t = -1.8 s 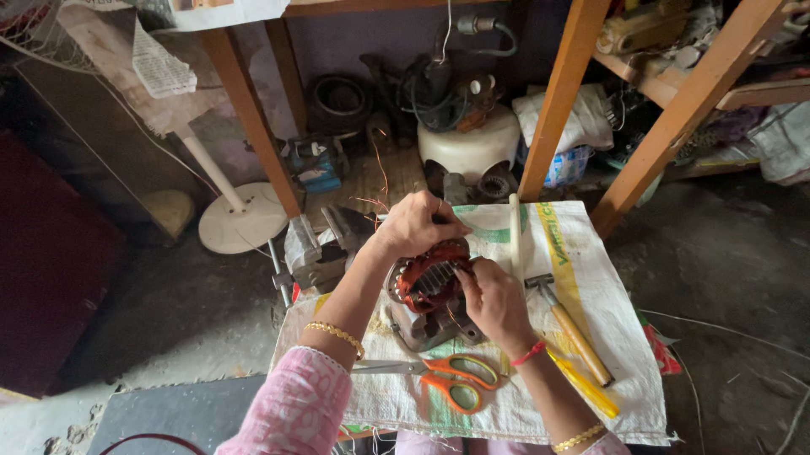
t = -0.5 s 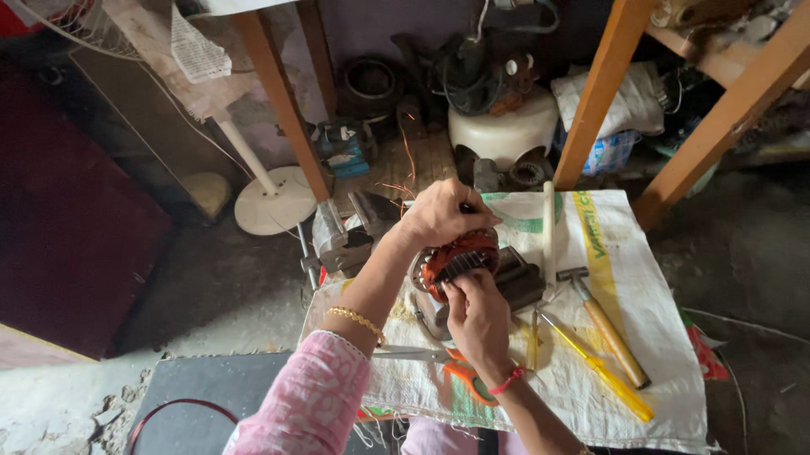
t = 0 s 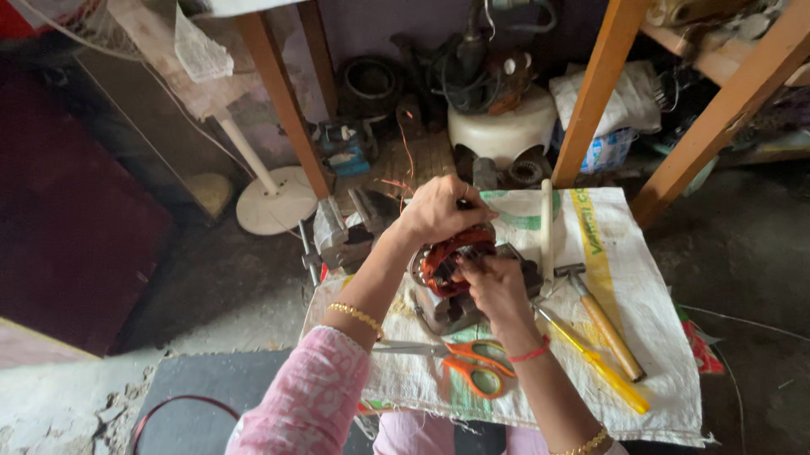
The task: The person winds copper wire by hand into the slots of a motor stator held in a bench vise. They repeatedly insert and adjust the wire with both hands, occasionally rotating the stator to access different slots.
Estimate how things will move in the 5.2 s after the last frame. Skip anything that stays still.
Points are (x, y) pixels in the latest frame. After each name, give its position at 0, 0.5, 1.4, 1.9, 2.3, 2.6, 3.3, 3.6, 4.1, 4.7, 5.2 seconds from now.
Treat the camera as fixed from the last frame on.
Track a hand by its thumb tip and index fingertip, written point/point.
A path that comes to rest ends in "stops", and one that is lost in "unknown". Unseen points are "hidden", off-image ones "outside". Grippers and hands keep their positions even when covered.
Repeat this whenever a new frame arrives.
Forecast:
left hand: (491, 217)/(483, 209) (395, 225)/(388, 221) (373, 232)/(428, 233) (382, 230)/(429, 232) (386, 221)/(433, 226) (384, 220)/(434, 227) (389, 237)/(422, 235) (385, 241)/(417, 234) stops
right hand: (462, 262)/(459, 276) (462, 263)/(463, 276) (464, 270)/(467, 261) (470, 279)/(482, 266) (458, 328)/(451, 275) (450, 305)/(445, 267) (447, 307)/(449, 273) (445, 301)/(451, 281) (441, 295)/(448, 289) (437, 296)/(448, 292) (551, 288)/(556, 282)

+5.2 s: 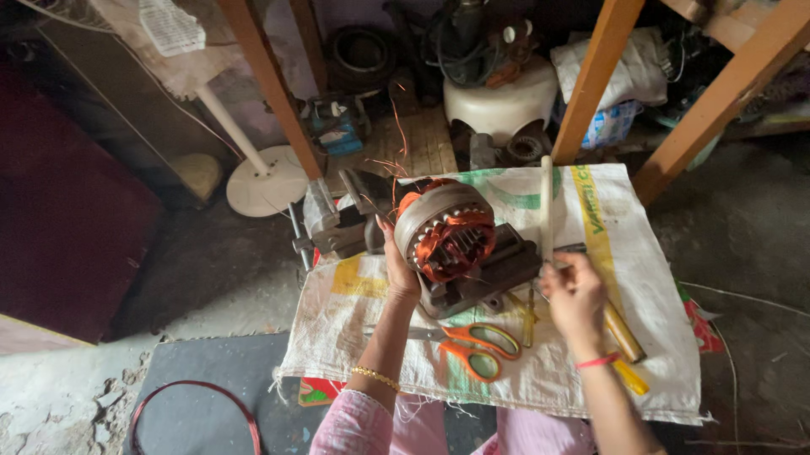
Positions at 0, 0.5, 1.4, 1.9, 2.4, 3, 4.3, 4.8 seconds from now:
short yellowish wooden stick: (518, 303) (521, 303) (522, 278) (456, 274) (444, 264) hidden hidden (446, 266)
right hand: (548, 267)/(553, 260) (533, 302)/(539, 295) (523, 284)/(531, 281) (462, 275)/(460, 266) (461, 273)/(458, 262) (467, 270)/(454, 262) (458, 292)/(447, 272) (463, 276)/(453, 262)

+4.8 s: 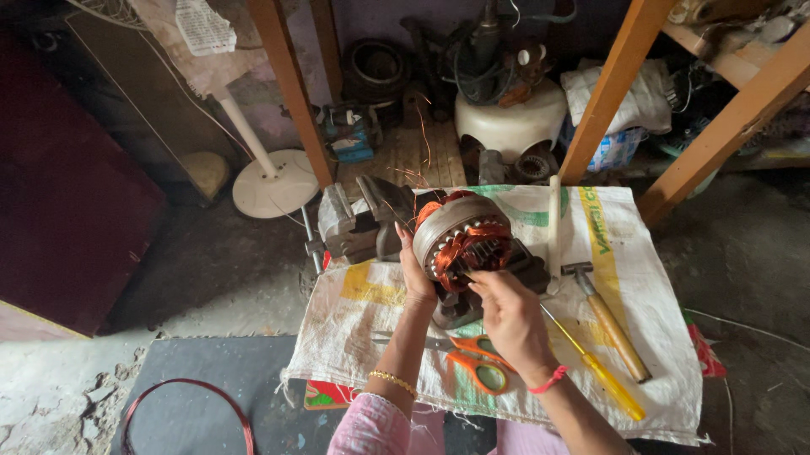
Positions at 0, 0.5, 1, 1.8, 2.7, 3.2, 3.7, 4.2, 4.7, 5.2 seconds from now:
short yellowish wooden stick: (472, 277) (476, 278) (467, 273) hidden (468, 277) (464, 278) (460, 278) (478, 277) (462, 299) (498, 298)
right hand: (483, 289)/(475, 274) (474, 277)/(474, 274) (467, 282)/(466, 276) (460, 293)/(459, 273) (473, 280)/(472, 277) (481, 288)/(472, 276) (464, 281)/(463, 273) (464, 276)/(463, 278) (459, 298)/(460, 281) (487, 296)/(483, 282)

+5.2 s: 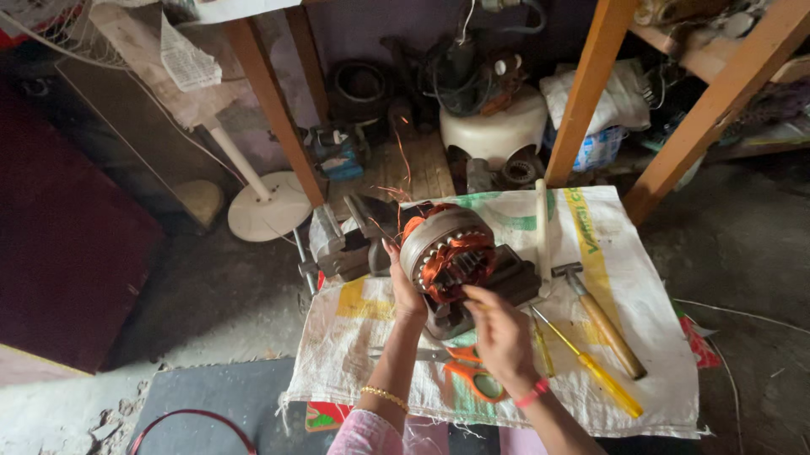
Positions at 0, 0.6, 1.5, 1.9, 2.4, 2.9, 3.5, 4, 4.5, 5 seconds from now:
short yellowish wooden stick: (489, 304) (525, 300) (529, 307) stops
left hand: (383, 248)/(408, 231) (387, 245)/(421, 237) (387, 246)/(423, 236) (391, 239)/(420, 229) (369, 229)/(397, 233) (380, 242)/(403, 230) (403, 248)/(406, 239) (423, 241)/(431, 238) (425, 246)/(434, 229) (423, 244)/(428, 224)
right hand: (476, 303)/(471, 290) (516, 297)/(530, 302) (467, 302)/(479, 305) (471, 312)/(478, 316) (450, 270)/(459, 261) (458, 274)/(461, 282) (458, 280)/(454, 278) (458, 278)/(456, 275) (459, 280)/(461, 288) (466, 283)/(462, 282)

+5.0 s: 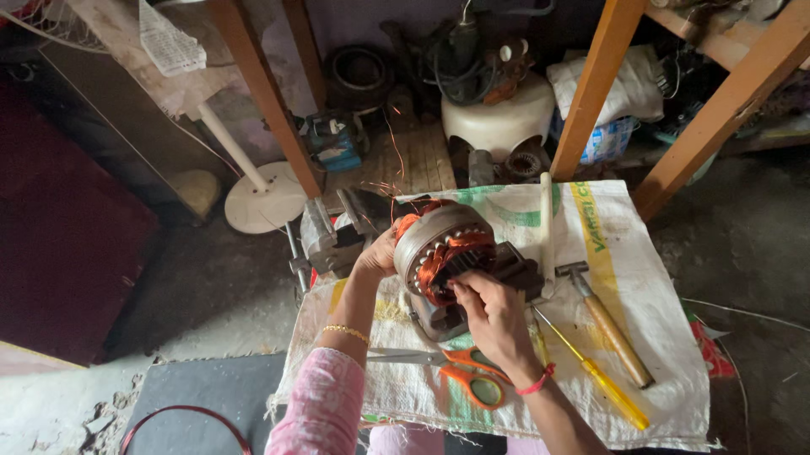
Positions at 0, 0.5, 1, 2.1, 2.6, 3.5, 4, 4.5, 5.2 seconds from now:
left hand: (418, 243)/(424, 222) (419, 247)/(427, 224) (419, 245)/(417, 228) (376, 232)/(415, 226) (380, 239)/(411, 228) (376, 240)/(414, 228) (382, 240)/(419, 237) (385, 243)/(405, 252) (385, 242)/(408, 247)
right hand: (459, 286)/(455, 284) (441, 284)/(449, 281) (451, 286)/(451, 283) (451, 284)/(451, 281) (449, 284)/(456, 277) (443, 296)/(433, 284) (448, 296)/(439, 277) (444, 296)/(436, 277) (440, 302)/(437, 281)

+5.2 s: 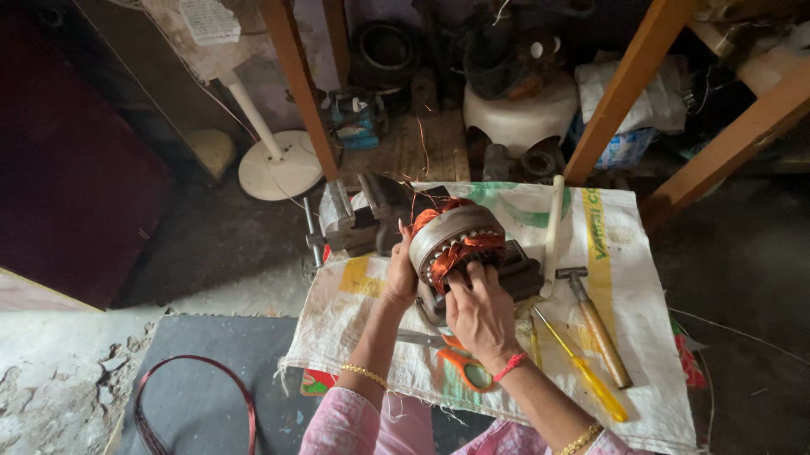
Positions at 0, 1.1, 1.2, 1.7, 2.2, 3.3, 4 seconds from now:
right hand: (449, 290)/(449, 271) (439, 315)/(454, 273) (439, 310)/(454, 272) (433, 306)/(453, 279) (435, 308)/(448, 285) (434, 305)/(446, 291) (434, 304)/(445, 309)

